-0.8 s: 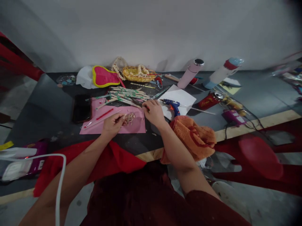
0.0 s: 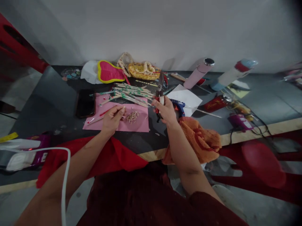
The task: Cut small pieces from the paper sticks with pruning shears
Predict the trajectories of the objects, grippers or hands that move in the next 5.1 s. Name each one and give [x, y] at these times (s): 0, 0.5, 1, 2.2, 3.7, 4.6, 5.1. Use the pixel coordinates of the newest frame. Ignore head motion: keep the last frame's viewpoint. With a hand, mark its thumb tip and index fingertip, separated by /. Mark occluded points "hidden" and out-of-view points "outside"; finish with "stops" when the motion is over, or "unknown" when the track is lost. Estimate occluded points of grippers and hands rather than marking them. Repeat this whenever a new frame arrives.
red-handled pruning shears: [159, 95] [150, 97] [140, 108] [133, 109] [134, 113] [134, 111] [134, 110]
short pale paper stick: [124, 109] [124, 109] [121, 107] [122, 110] [125, 116] [123, 113] [123, 112]
left hand: [125, 110]/[125, 109] [124, 109]/[126, 108] [122, 107]/[123, 108] [125, 110]/[126, 111] [128, 117]/[128, 120] [126, 114]/[128, 119] [126, 113]/[128, 119]
right hand: [154, 100]/[155, 99] [148, 110]/[146, 104] [141, 118]/[138, 118] [139, 118]/[139, 109] [143, 118]/[136, 104] stops

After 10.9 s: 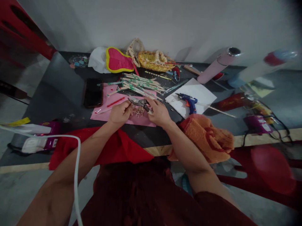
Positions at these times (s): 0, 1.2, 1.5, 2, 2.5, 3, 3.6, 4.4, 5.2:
short pale paper stick: [131, 104] [131, 106] [133, 107] [131, 105] [134, 109] [131, 103] [132, 105] stops
left hand: [134, 106]/[135, 108] [135, 107]/[134, 110] [135, 108]/[135, 113] [134, 107]/[135, 111] [136, 109]/[136, 115] [133, 105]/[134, 109] [133, 106]/[135, 112] stops

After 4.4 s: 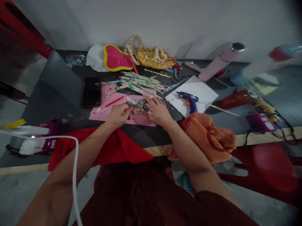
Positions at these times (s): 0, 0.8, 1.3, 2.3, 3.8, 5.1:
red-handled pruning shears: [142, 104] [141, 104] [140, 105] [141, 103] [145, 98] [141, 102]
short pale paper stick: [131, 106] [131, 106] [130, 109] [130, 105] [127, 98] [130, 104]
left hand: [133, 107]/[135, 113] [134, 107]/[135, 113] [134, 108]/[135, 115] [134, 106]/[134, 110] [131, 100]/[133, 103] [133, 105]/[135, 111]
right hand: [149, 111]/[144, 96] [150, 112]/[143, 97] [146, 113]/[141, 99] [148, 111]/[143, 99] [149, 109]/[147, 102] [143, 113]/[143, 105]

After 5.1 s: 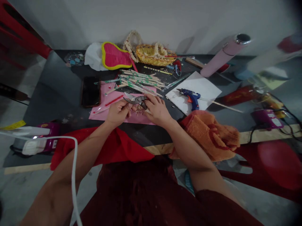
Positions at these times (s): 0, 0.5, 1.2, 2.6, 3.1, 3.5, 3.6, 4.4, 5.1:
right hand: [143, 112]/[142, 103] [144, 110]/[146, 93] [146, 110]/[144, 98] [148, 110]/[145, 95] [147, 110]/[144, 98] [148, 109]/[145, 94] [149, 109]/[145, 94] [149, 110]/[144, 97] [149, 111]/[142, 98]

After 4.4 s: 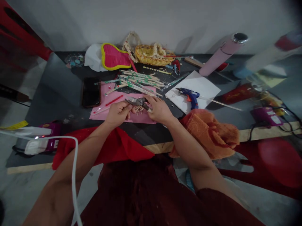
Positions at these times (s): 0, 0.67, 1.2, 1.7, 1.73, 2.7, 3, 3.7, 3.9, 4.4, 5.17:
red-handled pruning shears: [142, 102] [141, 102] [142, 102] [140, 101] [140, 101] [148, 98] [149, 97] [142, 100] stops
short pale paper stick: [130, 105] [130, 106] [131, 105] [129, 103] [129, 103] [126, 96] [127, 96] [131, 102] stops
left hand: [133, 106]/[134, 112] [134, 106]/[136, 111] [135, 105]/[136, 110] [134, 103]/[135, 109] [134, 104]/[134, 109] [130, 99]/[132, 102] [131, 99]/[133, 100] [135, 103]/[136, 107] [133, 104]/[135, 107] [132, 105]/[132, 112] [131, 105]/[133, 109]
right hand: [149, 109]/[143, 96] [149, 110]/[142, 98] [151, 110]/[145, 92] [147, 109]/[143, 97] [148, 109]/[143, 98] [151, 105]/[150, 103] [149, 104]/[149, 100] [143, 108]/[144, 101] [142, 108]/[143, 102] [144, 107]/[146, 93] [145, 107]/[144, 96]

